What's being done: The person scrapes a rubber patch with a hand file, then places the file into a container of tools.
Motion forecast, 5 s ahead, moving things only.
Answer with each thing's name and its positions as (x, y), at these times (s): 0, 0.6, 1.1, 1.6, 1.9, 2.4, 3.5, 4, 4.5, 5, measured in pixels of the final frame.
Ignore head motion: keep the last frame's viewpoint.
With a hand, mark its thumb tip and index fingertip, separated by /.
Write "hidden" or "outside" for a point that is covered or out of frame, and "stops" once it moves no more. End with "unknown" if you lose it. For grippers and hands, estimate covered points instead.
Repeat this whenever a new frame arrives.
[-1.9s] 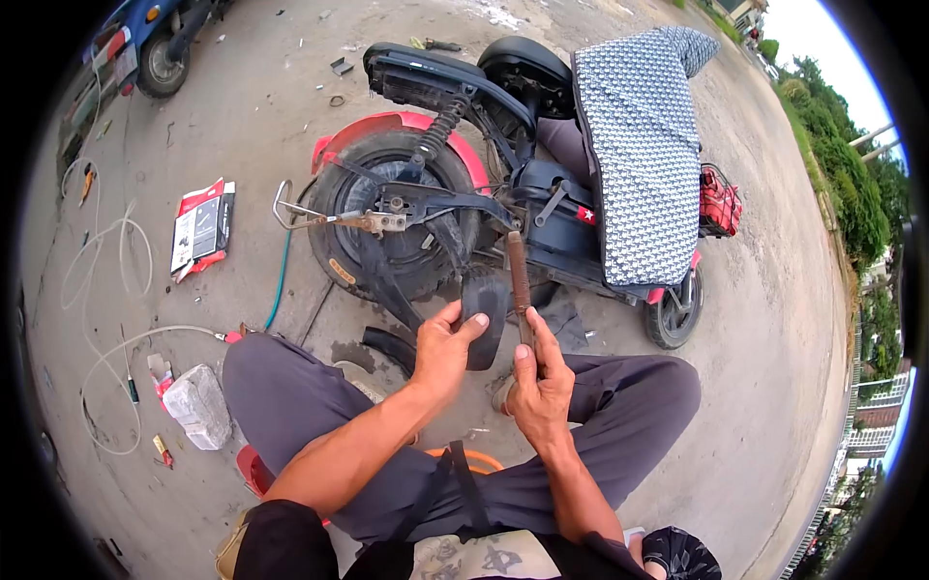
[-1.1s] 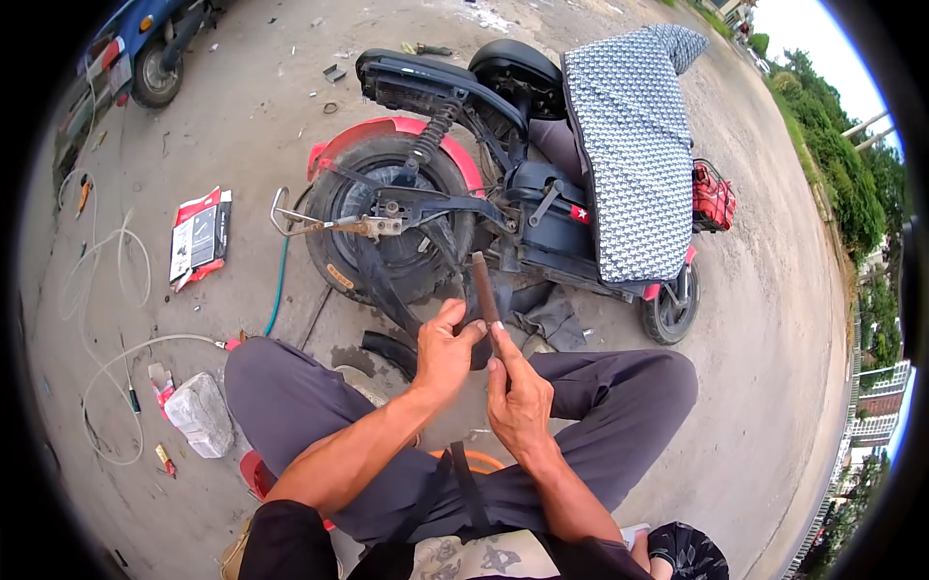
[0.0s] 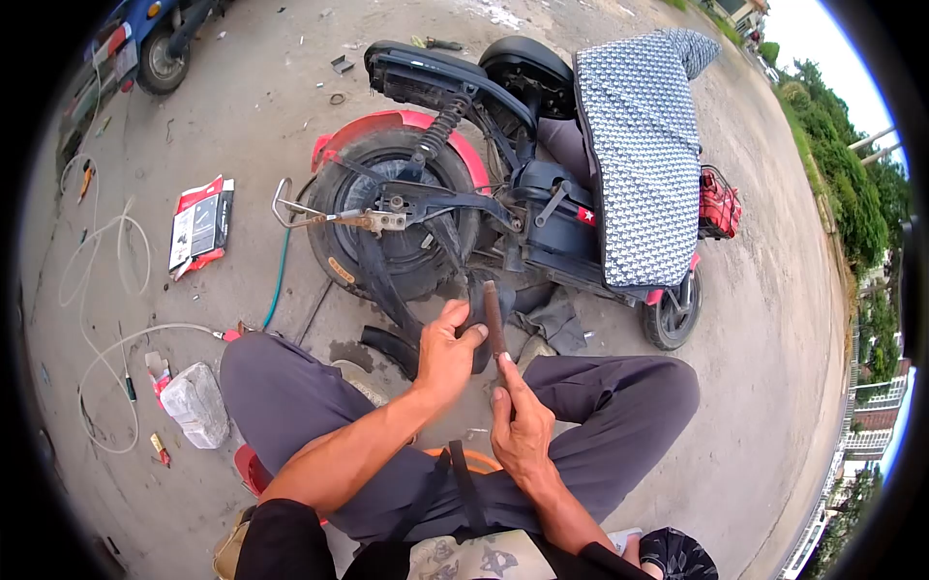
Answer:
rusty hand file: (496, 338) (485, 284) (491, 325) (498, 334) (491, 322) (496, 335) (487, 315) (497, 335) (491, 316) (477, 290)
right hand: (498, 385)/(503, 345) (496, 339)/(500, 296) (494, 382)/(500, 341) (503, 385)/(509, 349) (497, 377)/(498, 339) (503, 385)/(510, 348) (502, 373)/(497, 334) (502, 389)/(508, 352) (497, 370)/(499, 331) (489, 347)/(489, 306)

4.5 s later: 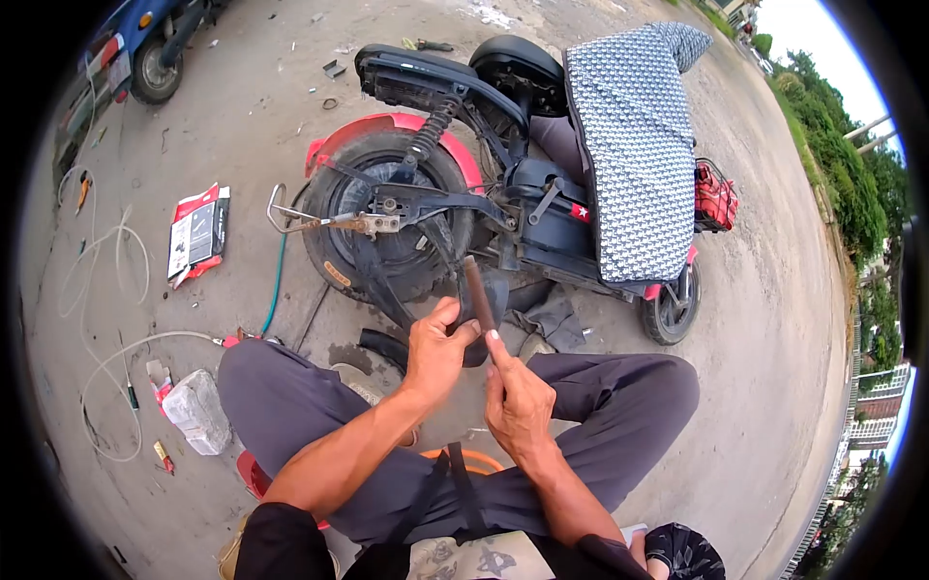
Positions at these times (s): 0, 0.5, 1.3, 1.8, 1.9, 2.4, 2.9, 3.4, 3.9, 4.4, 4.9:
rusty hand file: (485, 315) (470, 289) (476, 291) (492, 283) (506, 325) (492, 339) (484, 307) (470, 289) (507, 264) (514, 271) (499, 264)
left hand: (477, 323)/(480, 320) (477, 326)/(477, 322) (473, 323)/(477, 320) (474, 325)/(478, 318) (474, 323)/(476, 318) (476, 330)/(480, 325) (474, 324)/(473, 320) (469, 326)/(471, 323) (470, 338)/(475, 318) (467, 307)/(478, 315) (464, 294)/(482, 297)
right hand: (492, 369)/(493, 330) (484, 346)/(482, 305) (484, 349)/(487, 305) (498, 346)/(502, 305) (506, 385)/(511, 347) (495, 394)/(497, 357) (490, 365)/(492, 325) (482, 348)/(484, 305) (510, 314)/(515, 279) (508, 295)/(494, 313) (516, 289)/(490, 288)

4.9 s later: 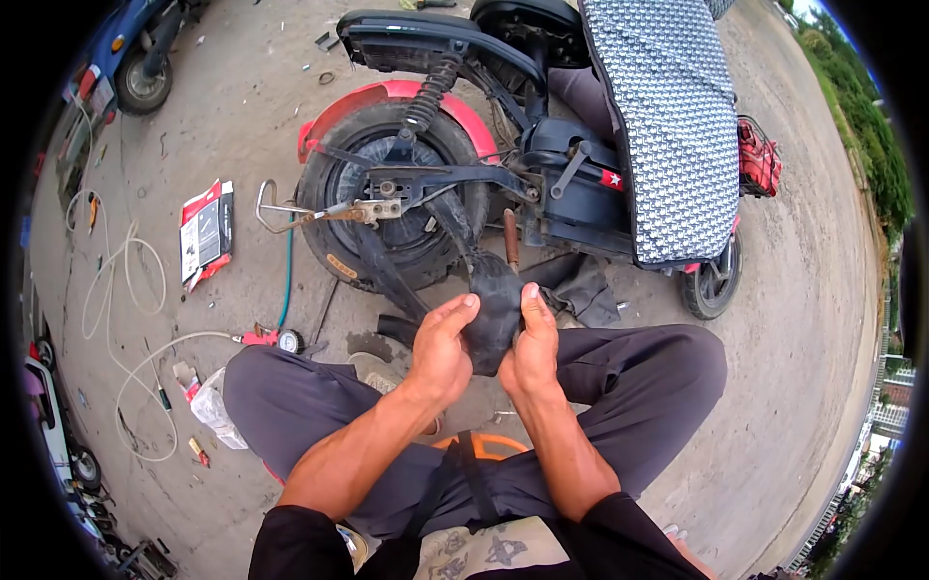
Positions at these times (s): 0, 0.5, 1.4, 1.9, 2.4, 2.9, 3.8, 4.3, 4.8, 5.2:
rusty hand file: (512, 255) (576, 257) (517, 268) (502, 339) (511, 327) (537, 272) (503, 251) (548, 250) (495, 283) (502, 273)
left hand: (471, 295)/(494, 296) (498, 336)/(502, 306) (497, 337)/(502, 309) (493, 335)/(498, 309) (497, 343)/(502, 319) (484, 316)/(500, 311) (464, 290)/(488, 287) (498, 330)/(497, 295) (493, 335)/(499, 302) (492, 333)/(497, 309)
right hand: (533, 284)/(502, 284) (553, 312)/(557, 285) (519, 336)/(532, 288) (506, 399)/(514, 356) (513, 391)/(524, 348) (531, 305)/(518, 303) (530, 285)/(503, 280) (529, 302)/(523, 287) (508, 364)/(513, 320) (517, 346)/(524, 299)

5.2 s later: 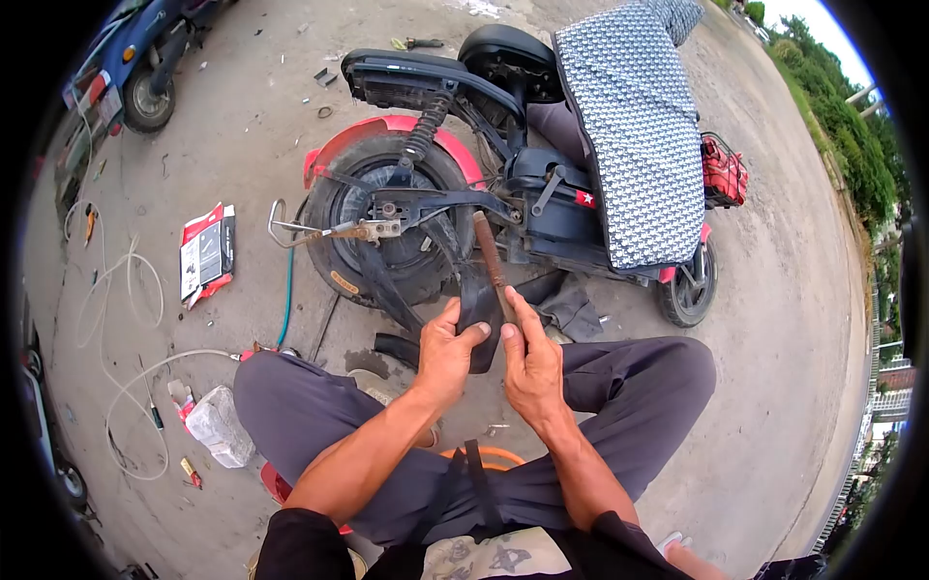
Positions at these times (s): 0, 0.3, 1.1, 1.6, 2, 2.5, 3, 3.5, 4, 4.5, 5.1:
rusty hand file: (495, 270) (494, 298) (493, 304) (478, 277) (479, 286) (500, 285) (491, 341) (492, 319) (483, 284) (487, 280) (495, 326)
right hand: (511, 332)/(515, 291) (504, 359)/(509, 321) (500, 364)/(509, 323) (496, 339)/(500, 299) (489, 347)/(495, 302) (507, 354)/(516, 312) (496, 393)/(502, 357) (499, 377)/(505, 341) (496, 345)/(501, 303) (499, 340)/(506, 298) (507, 384)/(512, 347)

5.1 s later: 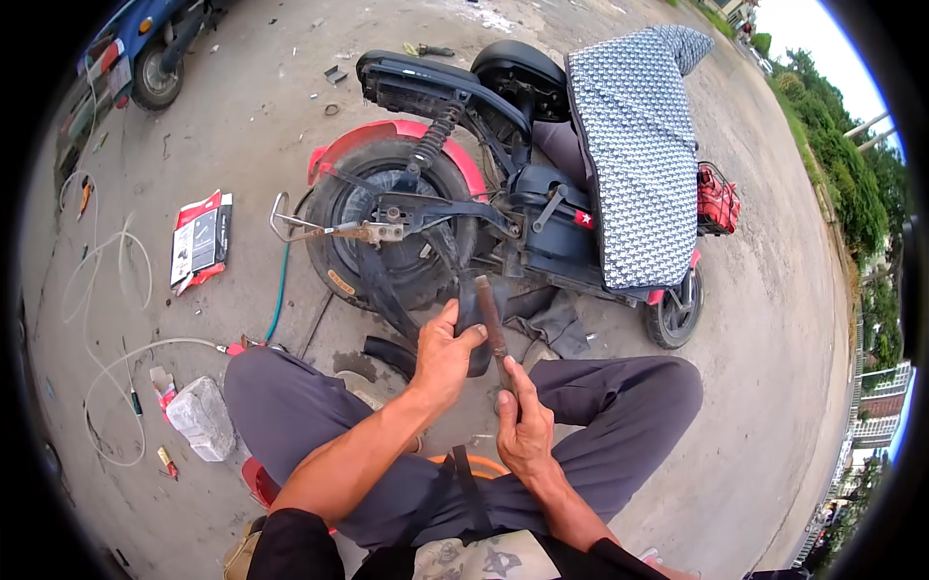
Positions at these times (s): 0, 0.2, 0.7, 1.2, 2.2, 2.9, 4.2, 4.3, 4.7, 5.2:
rusty hand file: (495, 335) (485, 286) (511, 287) (495, 341) (482, 294) (486, 295) (494, 289) (500, 326) (520, 305) (504, 330)
right hand: (503, 392)/(510, 356) (494, 347)/(504, 308) (513, 351)/(525, 313) (501, 396)/(509, 361) (493, 354)/(498, 315) (494, 355)/(502, 315) (500, 352)/(513, 313) (502, 379)/(514, 339) (514, 375)/(525, 339) (503, 389)/(519, 349)

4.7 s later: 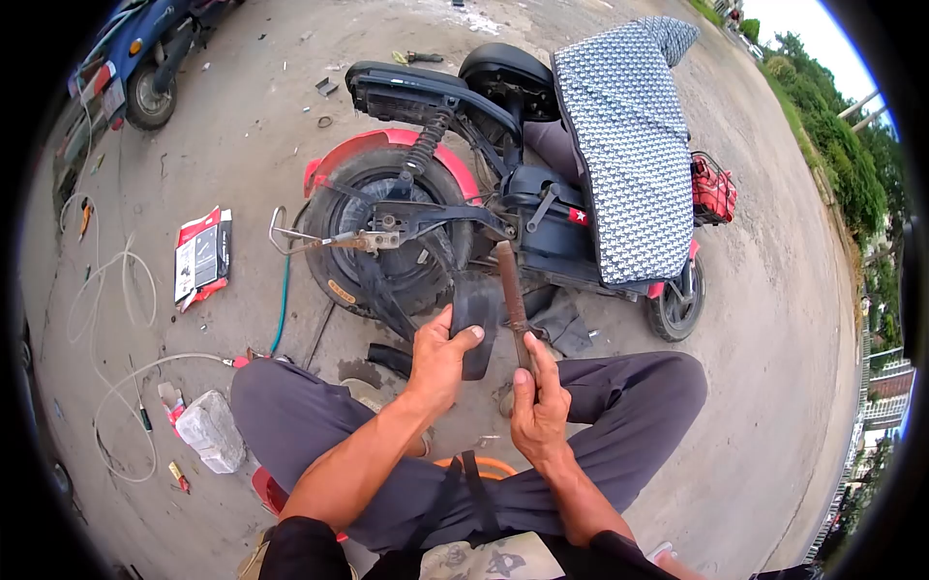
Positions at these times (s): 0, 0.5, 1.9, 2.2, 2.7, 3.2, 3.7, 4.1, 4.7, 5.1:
rusty hand file: (515, 304) (501, 330) (491, 292) (499, 308) (491, 291) (512, 296) (494, 351) (507, 324) (479, 299) (488, 324)
right hand: (512, 375)/(522, 338) (503, 388)/(516, 348) (500, 358)/(510, 319) (503, 366)/(517, 328) (498, 355)/(510, 316) (513, 364)/(522, 328) (502, 405)/(507, 371) (511, 390)/(519, 354) (492, 356)/(500, 315) (497, 379)/(504, 342)

